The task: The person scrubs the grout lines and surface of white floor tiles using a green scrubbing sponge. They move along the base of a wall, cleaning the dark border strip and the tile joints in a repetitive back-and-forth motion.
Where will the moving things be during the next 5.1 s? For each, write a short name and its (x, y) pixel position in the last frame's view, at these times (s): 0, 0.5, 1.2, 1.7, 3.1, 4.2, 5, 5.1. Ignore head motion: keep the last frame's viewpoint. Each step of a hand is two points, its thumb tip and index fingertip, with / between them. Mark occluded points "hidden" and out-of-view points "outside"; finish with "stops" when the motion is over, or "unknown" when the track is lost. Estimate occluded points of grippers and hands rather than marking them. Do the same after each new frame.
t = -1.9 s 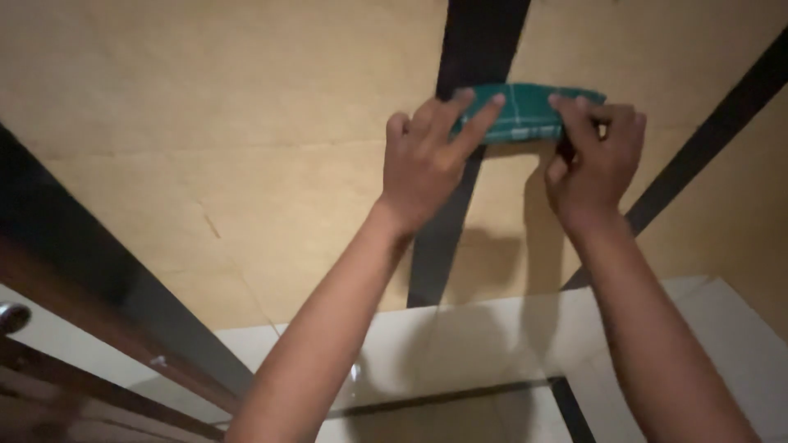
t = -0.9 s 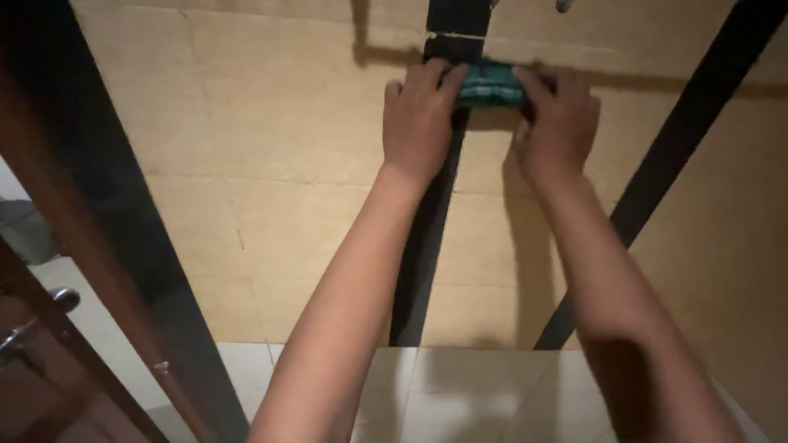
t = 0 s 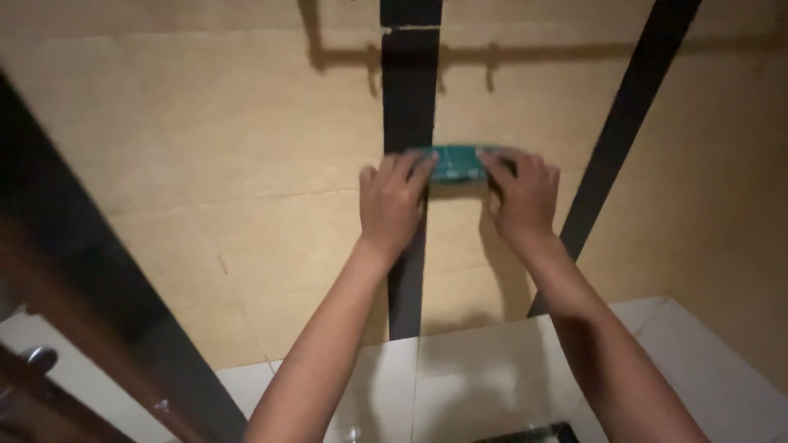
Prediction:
green scrubbing cloth: (458, 164) (454, 203) (538, 185) (619, 88) (618, 170) (557, 210) (546, 227) (539, 251)
left hand: (415, 192)/(438, 158) (419, 221)/(436, 196) (505, 202)/(527, 175) (568, 106)/(602, 74) (580, 186)/(600, 161) (525, 232)/(545, 200) (512, 247)/(535, 219) (510, 272)/(530, 245)
right hand: (487, 184)/(475, 161) (490, 224)/(473, 195) (566, 214)/(556, 181) (654, 114)/(645, 85) (643, 186)/(625, 162) (588, 229)/(571, 200) (569, 245)/(558, 216) (563, 263)/(549, 242)

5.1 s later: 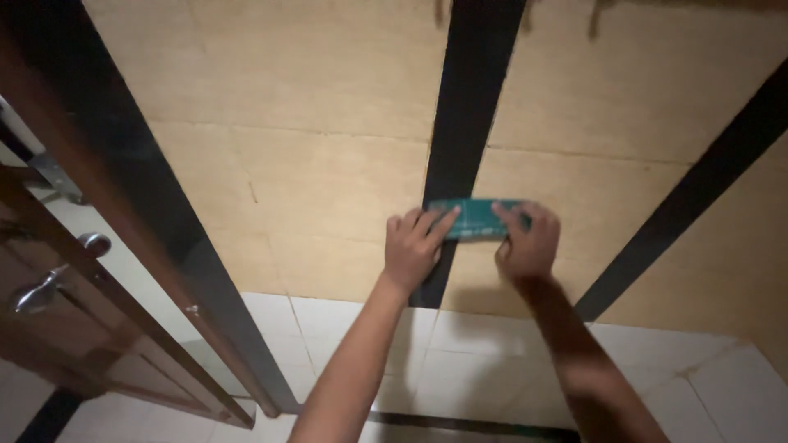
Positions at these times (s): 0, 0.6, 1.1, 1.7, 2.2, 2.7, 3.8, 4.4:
green scrubbing cloth: (478, 218) (541, 125) (495, 279) (557, 198) (525, 243) (544, 253) (478, 285) (558, 285)
left hand: (435, 238)/(457, 209) (482, 149)/(511, 106) (456, 282)/(478, 264) (505, 214)/(532, 186) (492, 258)/(503, 242) (510, 263)/(522, 246) (446, 291)/(454, 271) (517, 299)/(534, 271)
right hand: (513, 234)/(495, 207) (591, 159)/(571, 120) (525, 291)/(518, 267) (591, 218)/(583, 183) (557, 249)/(542, 233) (579, 269)/(565, 247) (517, 292)/(499, 279) (594, 294)/(573, 277)

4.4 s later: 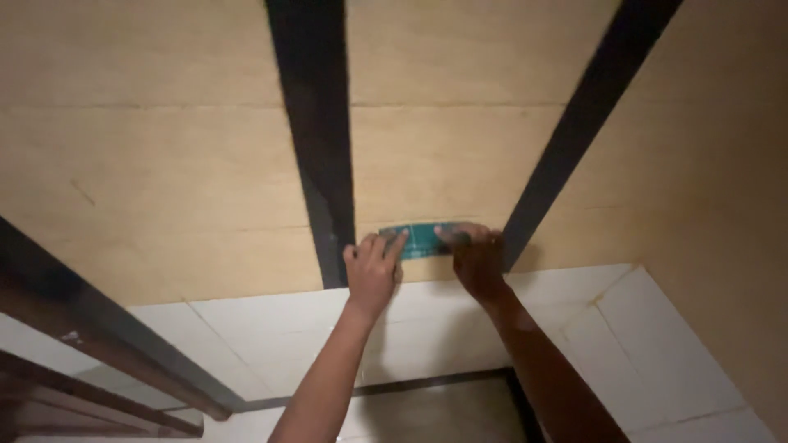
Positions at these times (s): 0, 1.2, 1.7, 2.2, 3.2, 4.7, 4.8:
green scrubbing cloth: (426, 240) (480, 244) (420, 158) (397, 177) (399, 222) (394, 364) (391, 355)
left hand: (391, 258)/(401, 230) (455, 254)/(466, 233) (373, 176)/(393, 142) (351, 193)/(365, 164) (369, 231)/(383, 208) (374, 372)/(378, 357) (376, 369)/(381, 353)
right hand: (459, 244)/(438, 231) (505, 249)/(489, 233) (457, 184)/(439, 151) (435, 196)/(415, 165) (435, 236)/(416, 216) (404, 376)/(398, 350) (402, 371)/(396, 347)

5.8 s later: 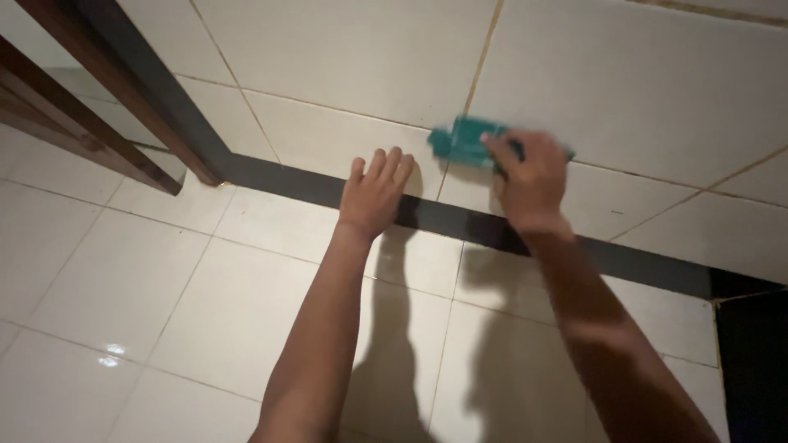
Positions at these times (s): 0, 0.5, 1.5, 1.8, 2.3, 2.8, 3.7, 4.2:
green scrubbing cloth: (483, 144) (529, 222) (582, 260) (571, 251) (473, 234) (520, 226) (526, 194) (527, 202)
left hand: (392, 188)/(408, 158) (420, 193)/(436, 170) (559, 248)/(554, 239) (547, 243)/(541, 231) (441, 245)/(451, 218) (499, 227)/(512, 210) (454, 201)/(474, 165) (469, 211)/(488, 168)
right hand: (496, 165)/(484, 142) (530, 231)/(517, 217) (585, 274)/(582, 241) (578, 269)/(575, 230) (507, 247)/(482, 224) (525, 245)/(527, 210) (546, 199)/(528, 187) (535, 206)/(521, 196)

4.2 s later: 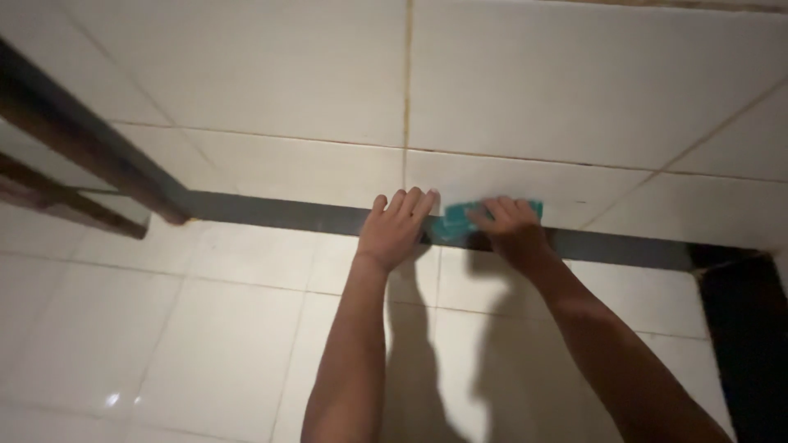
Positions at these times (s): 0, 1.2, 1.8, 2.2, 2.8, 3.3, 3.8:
green scrubbing cloth: (478, 218) (547, 205) (549, 199) (585, 113) (543, 124) (414, 138) (332, 133)
left hand: (418, 234)/(431, 188) (459, 251)/(472, 209) (441, 233)/(458, 203) (442, 222)/(457, 187) (416, 209)/(429, 164) (332, 236)/(324, 189) (312, 235)/(292, 189)
right hand: (486, 221)/(471, 212) (564, 217)/(545, 197) (567, 207)/(553, 179) (608, 153)/(603, 102) (573, 160)/(561, 118) (442, 170)/(421, 126) (367, 154)/(334, 120)

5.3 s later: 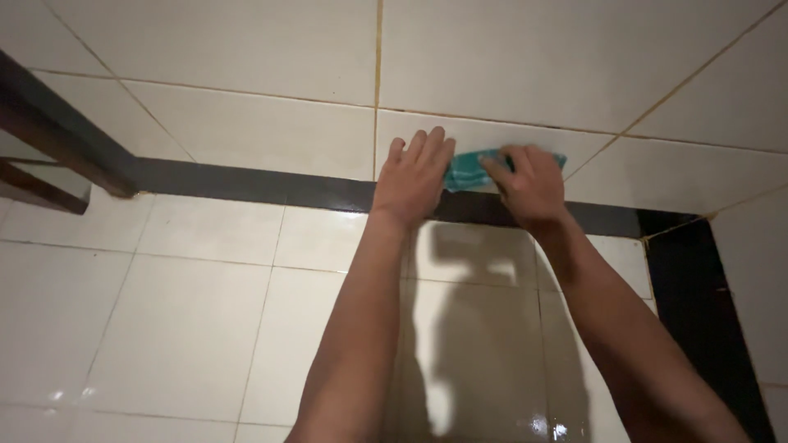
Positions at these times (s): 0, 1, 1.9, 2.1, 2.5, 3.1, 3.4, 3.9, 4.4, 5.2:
green scrubbing cloth: (488, 170) (459, 208) (454, 219) (465, 220) (481, 218) (497, 214) (494, 217) (496, 224) (496, 228) (571, 198)
left hand: (434, 176)/(449, 140) (400, 201)/(406, 161) (439, 245)/(442, 193) (445, 240)/(447, 198) (471, 230)/(472, 202) (475, 225)/(477, 201) (468, 220)/(476, 203) (477, 224)/(481, 214) (480, 224)/(488, 208) (525, 235)/(534, 194)
right hand: (498, 181)/(479, 165) (464, 201)/(454, 195) (462, 213)/(455, 205) (468, 212)/(465, 207) (495, 215)/(491, 204) (514, 219)/(518, 198) (520, 216)/(515, 200) (518, 224)/(509, 207) (517, 227)/(510, 209) (581, 215)/(578, 191)

